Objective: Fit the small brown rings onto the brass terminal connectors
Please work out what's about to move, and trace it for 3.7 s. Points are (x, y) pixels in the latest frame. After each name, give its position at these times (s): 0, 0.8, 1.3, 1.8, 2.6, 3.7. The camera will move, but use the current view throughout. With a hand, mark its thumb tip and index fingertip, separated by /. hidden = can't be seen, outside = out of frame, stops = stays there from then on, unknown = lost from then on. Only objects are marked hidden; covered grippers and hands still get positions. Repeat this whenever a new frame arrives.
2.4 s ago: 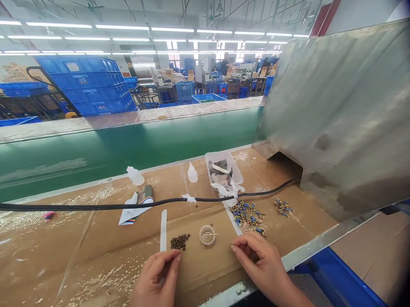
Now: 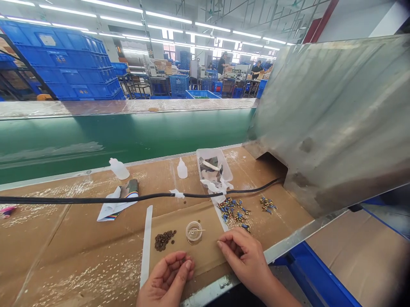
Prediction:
thin wooden toothpick: (198, 230) (198, 230) (197, 229) (197, 232) (196, 255) (195, 254)
right hand: (222, 243)/(220, 247) (216, 239)/(212, 235) (205, 232)/(201, 230) (206, 229)/(204, 233) (208, 249)/(208, 256) (207, 251)/(207, 257)

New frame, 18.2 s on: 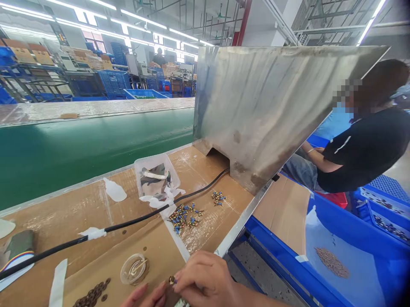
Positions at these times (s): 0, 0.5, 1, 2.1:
brass terminal connector: (172, 281) (215, 206) hidden hidden
right hand: (178, 286)/(175, 296) (218, 208)/(219, 207) (193, 240)/(192, 241) (194, 240)/(194, 240)

